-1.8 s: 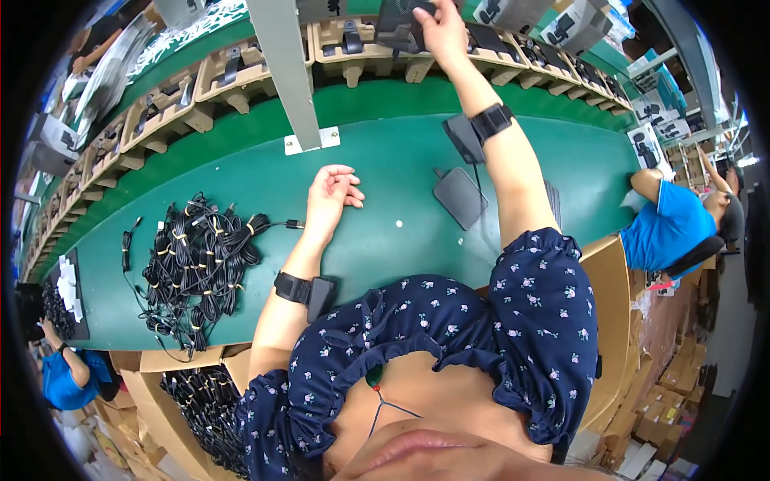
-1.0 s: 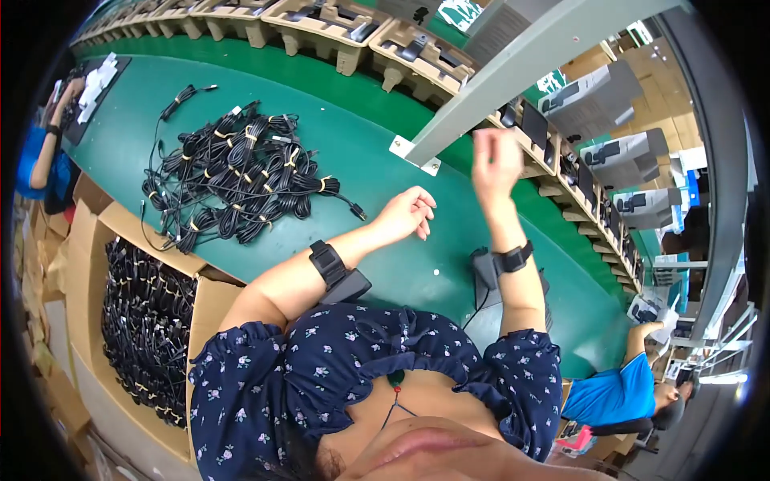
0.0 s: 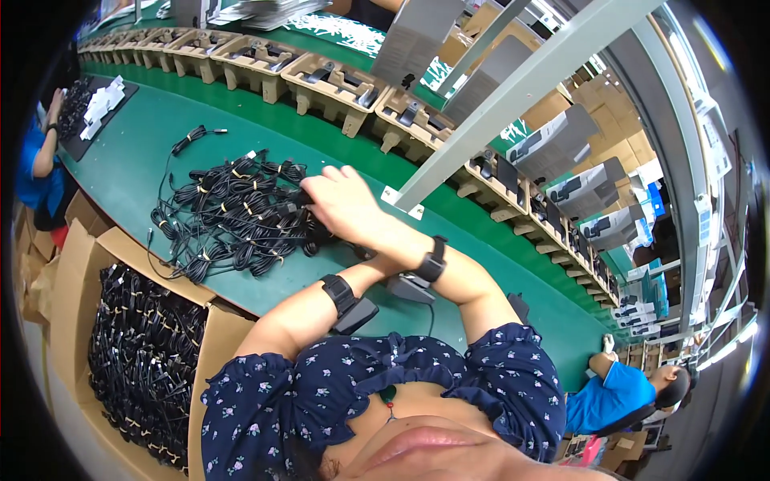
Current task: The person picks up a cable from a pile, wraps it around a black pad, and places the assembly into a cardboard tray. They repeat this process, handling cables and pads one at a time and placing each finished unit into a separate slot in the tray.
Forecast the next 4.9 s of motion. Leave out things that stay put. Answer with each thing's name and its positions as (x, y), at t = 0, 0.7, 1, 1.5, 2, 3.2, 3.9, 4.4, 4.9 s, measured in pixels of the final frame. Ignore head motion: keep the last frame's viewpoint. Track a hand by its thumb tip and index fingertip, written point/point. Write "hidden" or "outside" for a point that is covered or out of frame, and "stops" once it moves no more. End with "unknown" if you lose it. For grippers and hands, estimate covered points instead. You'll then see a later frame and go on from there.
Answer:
coiled black USB cable: (313, 216) (466, 229) (490, 227) (439, 248) (424, 262) (500, 158) hidden hidden hidden
left hand: (434, 251)/(436, 242) (408, 219)/(400, 203) (421, 243)/(417, 226) (426, 237)/(438, 251) (427, 251)/(420, 264) (415, 241)/(417, 246) (421, 238)/(420, 243) (422, 240)/(420, 243) (413, 236)/(415, 238)
right hand: (318, 208)/(311, 190) (469, 237)/(472, 228) (487, 236)/(498, 228) (444, 249)/(451, 232) (425, 274)/(427, 246) (505, 156)/(505, 159) (500, 161)/(501, 162) (502, 177)/(505, 171) (504, 278)/(517, 267)

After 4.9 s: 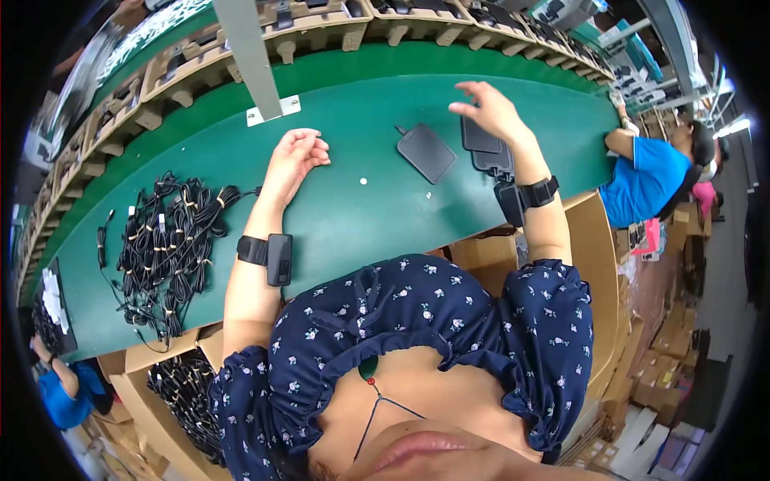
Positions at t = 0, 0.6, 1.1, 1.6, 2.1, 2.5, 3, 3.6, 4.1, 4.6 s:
black flat pad: (426, 153) (351, 158) outside outside outside outside stops
coiled black USB cable: hidden hidden hidden hidden hidden hidden (148, 238) (177, 237) (255, 100) (285, 107)
left hand: (313, 135)/(319, 134) (349, 165)/(341, 152) (339, 154)/(337, 141) (349, 149)/(348, 142) (351, 138)/(349, 137) (355, 141)/(353, 142) (302, 174)/(304, 161) (293, 171)/(296, 166) (231, 201)/(237, 181) (264, 136)/(225, 99)
right hand: (453, 108)/(462, 88) (354, 148)/(350, 129) outside outside (164, 93)/(150, 92) (69, 173)/(64, 172) (152, 242)/(143, 231) (176, 237)/(173, 228) (247, 114)/(236, 110) (284, 109)/(278, 98)

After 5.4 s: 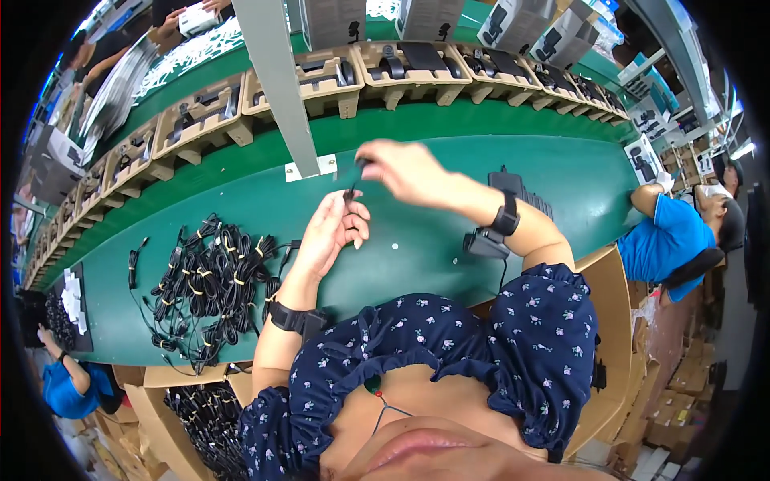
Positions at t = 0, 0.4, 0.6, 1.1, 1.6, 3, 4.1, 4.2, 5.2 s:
black flat pad: (504, 185) (504, 185) hidden hidden hidden (495, 194) (373, 48) (370, 49) (364, 70)
coiled black USB cable: (362, 165) (390, 36) hidden hidden hidden hidden hidden hidden hidden
left hand: (342, 195)/(360, 198) (352, 205)/(360, 202) (359, 207)/(367, 205) (364, 203)/(372, 203) (363, 202)/(369, 203) (340, 203)/(348, 202) (347, 209)/(355, 208) (347, 208)/(355, 207) (369, 203)/(375, 194)
right hand: (369, 170)/(365, 150) (386, 45)/(391, 42) (379, 56)/(386, 54) (382, 44)/(400, 41) (395, 49)/(410, 43) (500, 220)/(487, 166) (383, 53)/(387, 51) (381, 53)/(386, 50) (209, 244)/(207, 220)

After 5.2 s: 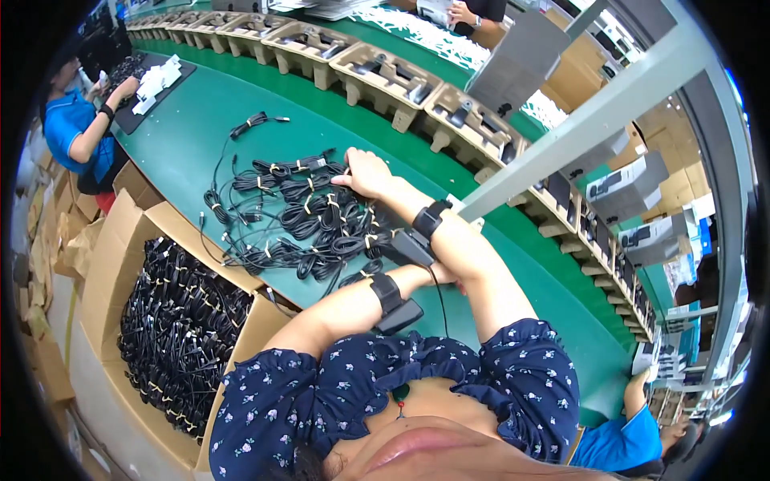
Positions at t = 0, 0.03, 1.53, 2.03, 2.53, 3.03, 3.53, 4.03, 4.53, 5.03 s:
coiled black USB cable: (338, 171) (338, 171) (483, 245) (517, 232) (570, 173) (560, 169) (551, 165) (557, 171) hidden hidden
left hand: (477, 268)/(481, 264) (476, 269)/(479, 267) (473, 250)/(480, 224) (466, 242)/(467, 229) (460, 248)/(462, 243) (461, 258)/(466, 253) (460, 257)/(466, 253) (462, 258)/(466, 255) (463, 257)/(468, 255) (448, 242)/(452, 240)
right hand: (336, 176)/(350, 157) (337, 178)/(351, 161) (479, 256)/(485, 237) (516, 236)/(519, 225) (568, 174)/(575, 172) (550, 166)/(553, 169) (552, 165)/(562, 168) (552, 177)/(558, 176) (557, 188)/(563, 179) (584, 295)/(597, 291)

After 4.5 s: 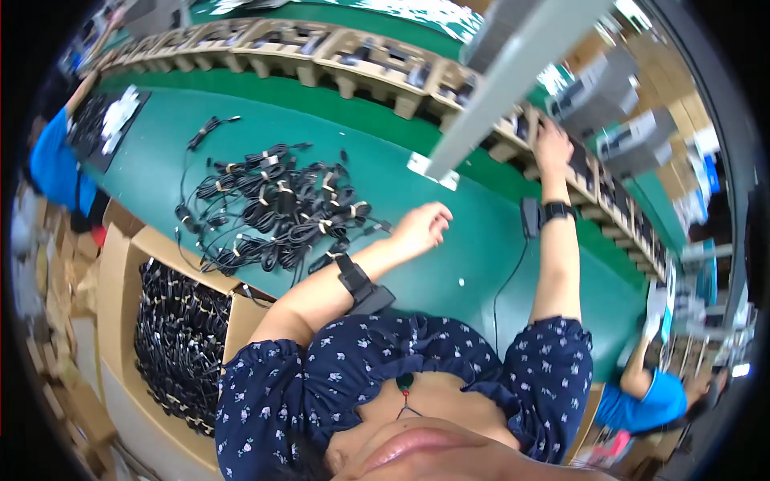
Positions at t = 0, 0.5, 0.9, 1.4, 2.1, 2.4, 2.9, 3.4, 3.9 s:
black flat pad: hidden (540, 296) (533, 289) (461, 231) (526, 118) (514, 104) (537, 127) stops
coiled black USB cable: hidden hidden hidden hidden hidden hidden (260, 166) (257, 163) (310, 159)
left hand: (445, 222)/(451, 219) (427, 208)/(432, 206) (421, 205)/(425, 202) (451, 229)/(456, 223) (438, 239)/(441, 219) (437, 239)/(440, 228) (452, 239)/(455, 232) (459, 233)/(464, 218) (457, 238)/(467, 219)
right hand: (541, 132)/(546, 122) (590, 246)/(604, 240) (526, 313)/(551, 274) (476, 230)/(477, 223) (546, 117)/(554, 110) (530, 92)/(537, 86) (489, 142)/(493, 140) (268, 167)/(265, 144) (310, 170)/(313, 152)

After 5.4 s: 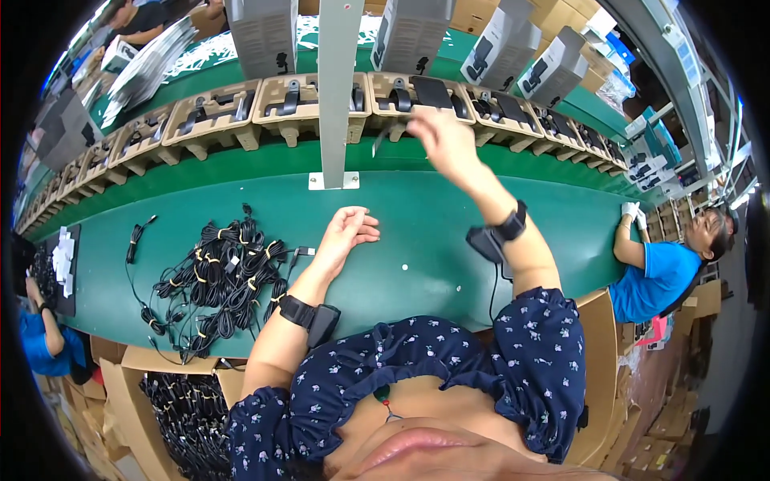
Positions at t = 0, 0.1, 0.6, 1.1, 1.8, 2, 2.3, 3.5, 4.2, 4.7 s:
stack of black pads: (540, 245) (540, 245) (540, 245) (540, 245) (540, 245) (540, 245) (540, 245) hidden (466, 225) (405, 222)
coiled black USB cable: (403, 126) (416, 83) (399, 74) hidden hidden hidden hidden hidden hidden hidden
left hand: (362, 211)/(368, 211) (365, 214)/(371, 213) (370, 219)/(374, 215) (376, 218)/(379, 213) (373, 219)/(376, 214) (369, 218)/(372, 215) (366, 223)/(370, 219) (352, 216)/(356, 211) (358, 217)/(360, 211) (370, 226)/(356, 201)
right hand: (413, 130)/(413, 118) (420, 89)/(422, 83) (405, 85)/(407, 82) (403, 83)/(407, 85) (399, 82)/(409, 80) (410, 80)/(415, 77) (407, 85)/(412, 81) (468, 164)/(480, 148) (439, 240)/(457, 199) (399, 254)/(410, 217)

